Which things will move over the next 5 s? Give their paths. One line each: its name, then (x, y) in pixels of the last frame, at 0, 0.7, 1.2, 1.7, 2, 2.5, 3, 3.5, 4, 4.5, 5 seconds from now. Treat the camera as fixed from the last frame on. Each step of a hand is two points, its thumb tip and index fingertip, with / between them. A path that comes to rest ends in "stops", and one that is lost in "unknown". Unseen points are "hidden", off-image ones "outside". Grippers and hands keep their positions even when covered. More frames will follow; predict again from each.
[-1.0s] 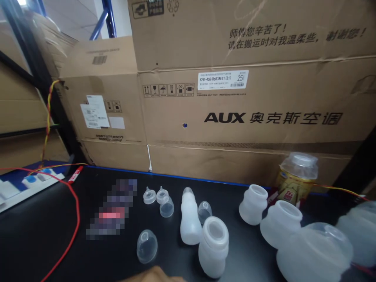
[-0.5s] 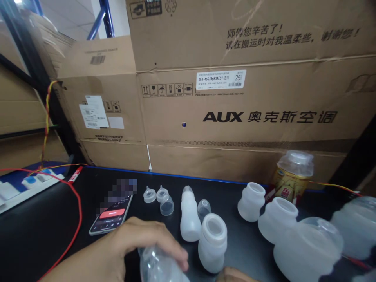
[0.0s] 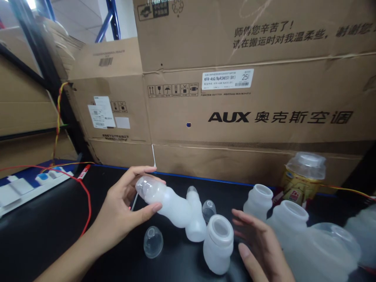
frosted baby bottle with clear cap: (164, 201) (173, 222) (176, 220) stops
clear bottle nipple with ring: (167, 193) (167, 193) (167, 193) (167, 193) (167, 193) (168, 191) (168, 190) (163, 190) (158, 184) (160, 185) (164, 186)
left hand: (160, 199)/(155, 172) (175, 223)/(173, 190) (154, 197)/(171, 188) (164, 207)/(175, 191) (166, 202)/(171, 198) (168, 207)/(174, 201) (168, 206)/(174, 206) (166, 200)/(168, 202) (160, 191)/(163, 198) (161, 193)/(166, 197) (162, 195)/(169, 196)
right hand: (244, 234)/(237, 213) (221, 232)/(205, 213) (225, 240)/(206, 209) (227, 239)/(211, 209) (225, 236)/(214, 206) (224, 232)/(215, 205) (223, 231)/(215, 207) (222, 230)/(217, 207) (234, 236)/(224, 212) (287, 207)/(283, 200) (297, 215)/(288, 215)

